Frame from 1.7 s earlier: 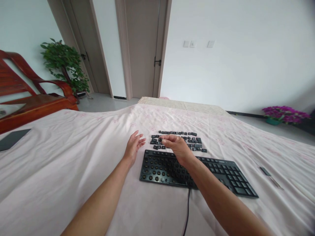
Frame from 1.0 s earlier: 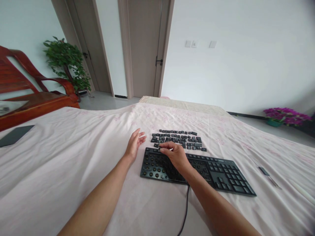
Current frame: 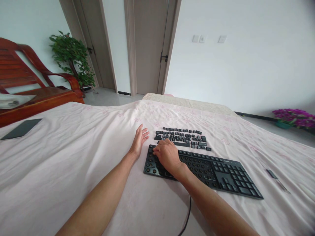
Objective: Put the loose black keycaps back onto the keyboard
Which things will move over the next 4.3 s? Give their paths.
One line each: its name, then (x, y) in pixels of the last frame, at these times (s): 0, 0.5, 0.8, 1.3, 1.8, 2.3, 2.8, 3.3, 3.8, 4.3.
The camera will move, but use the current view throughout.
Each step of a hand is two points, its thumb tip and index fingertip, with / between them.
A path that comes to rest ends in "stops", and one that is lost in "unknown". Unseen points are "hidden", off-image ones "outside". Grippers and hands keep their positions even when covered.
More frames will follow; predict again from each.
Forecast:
left hand: (141, 129)/(142, 125) (141, 129)/(143, 125) (142, 129)/(143, 125) (142, 129)/(144, 125) (142, 129)/(144, 126) (142, 129)/(144, 126) (142, 129)/(144, 126) (142, 130)/(148, 126) (145, 131)/(152, 126) (144, 131)/(152, 127)

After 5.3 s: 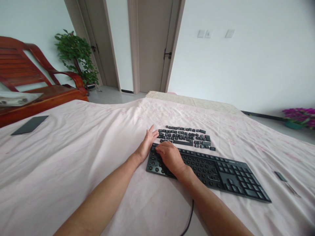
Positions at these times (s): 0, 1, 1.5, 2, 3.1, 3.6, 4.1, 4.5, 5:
small black keycap: (167, 127) (167, 127) (167, 127) (166, 127) (163, 149) (160, 151) stops
left hand: (150, 132)/(157, 128) (145, 129)/(153, 125) (156, 139)/(156, 136) (153, 146)/(156, 141) (154, 143)/(155, 144) stops
right hand: (158, 149)/(156, 152) (183, 139)/(174, 135) (174, 126)/(173, 125) (167, 126)/(166, 126) (163, 151)/(163, 150) (161, 152)/(160, 152) stops

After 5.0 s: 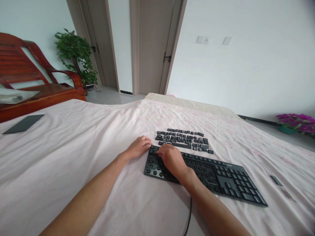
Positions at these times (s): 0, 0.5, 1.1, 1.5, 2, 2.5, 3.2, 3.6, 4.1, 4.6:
right hand: (161, 153)/(157, 156) (161, 153)/(158, 152) (161, 153)/(157, 153) (161, 154)/(156, 153) (160, 152)/(159, 157) (166, 156)/(157, 158) (234, 156)/(234, 151) (236, 158)/(236, 154) (235, 157)/(233, 152) (236, 160)/(234, 154)

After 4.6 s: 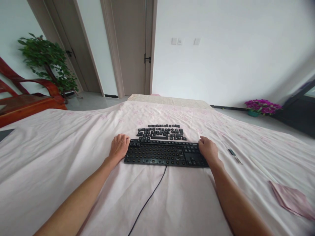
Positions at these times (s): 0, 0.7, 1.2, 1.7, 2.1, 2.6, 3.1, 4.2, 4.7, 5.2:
small black keycap: (149, 126) (149, 126) (149, 126) (149, 126) (149, 126) (149, 126) (150, 126) (145, 121) (149, 125) (145, 142)
right hand: (201, 141)/(201, 137) (202, 140)/(202, 137) (203, 140)/(202, 137) (202, 140)/(202, 137) (202, 140)/(202, 137) (162, 124)/(160, 125) (149, 125)/(150, 125) (145, 121)/(146, 122) (146, 125)/(150, 127) (144, 140)/(144, 141)

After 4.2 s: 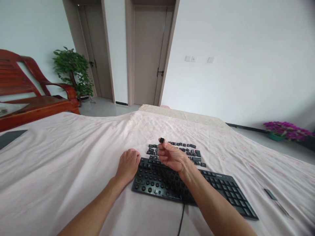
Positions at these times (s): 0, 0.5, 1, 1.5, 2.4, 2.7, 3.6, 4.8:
small black keycap: (161, 140) (165, 146) (158, 167) (170, 171) (166, 174) (167, 173) (169, 169) (172, 172)
right hand: (164, 143)/(163, 143) (165, 148)/(168, 150) (160, 165)/(159, 167) (173, 172)/(168, 170) (165, 176)/(168, 172) (166, 175)/(169, 172) (171, 171)/(170, 168) (173, 176)/(171, 174)

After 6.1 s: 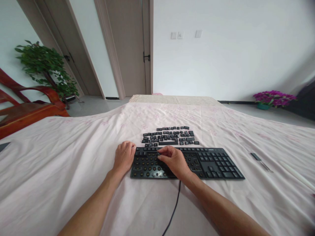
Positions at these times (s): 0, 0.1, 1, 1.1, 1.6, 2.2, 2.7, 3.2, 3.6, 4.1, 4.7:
small black keycap: (159, 154) (159, 154) (160, 157) (159, 156) (152, 153) (149, 154) (149, 155) (149, 154) (148, 154) stops
right hand: (158, 156)/(159, 153) (160, 157)/(157, 151) (162, 158)/(156, 155) (162, 159)/(156, 154) (153, 154)/(149, 152) (149, 154)/(147, 157) (149, 154)/(147, 156) (150, 154)/(146, 158) (156, 154)/(148, 159) (167, 128)/(165, 128) (160, 127)/(158, 128)

